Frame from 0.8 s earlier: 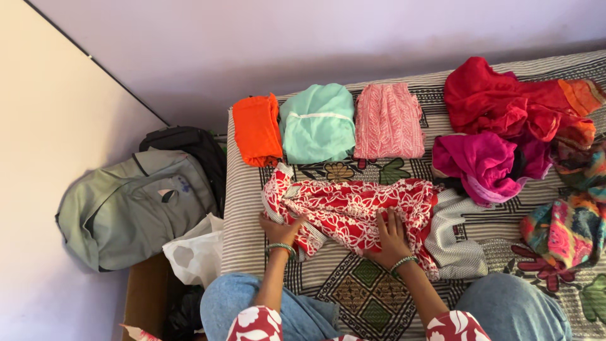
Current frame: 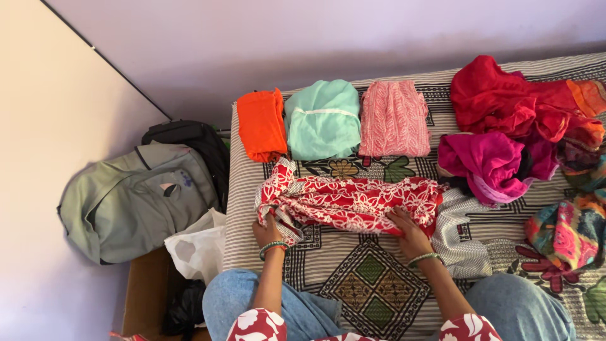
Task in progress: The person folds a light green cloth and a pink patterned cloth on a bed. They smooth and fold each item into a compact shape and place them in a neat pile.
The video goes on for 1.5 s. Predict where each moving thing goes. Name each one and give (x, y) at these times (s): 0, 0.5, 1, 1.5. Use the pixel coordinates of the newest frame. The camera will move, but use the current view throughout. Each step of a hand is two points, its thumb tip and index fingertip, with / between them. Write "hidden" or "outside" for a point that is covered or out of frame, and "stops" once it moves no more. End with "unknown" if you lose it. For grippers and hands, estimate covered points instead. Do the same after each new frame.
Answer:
red and white floral garment: (355, 204) (350, 199) (346, 180) (371, 180)
left hand: (271, 212)/(266, 217) (262, 194)/(259, 202) (238, 151)/(232, 156) (258, 204)/(239, 174)
right hand: (399, 236)/(388, 213) (411, 209)/(409, 193) (430, 174)/(430, 161) (482, 164)/(483, 137)

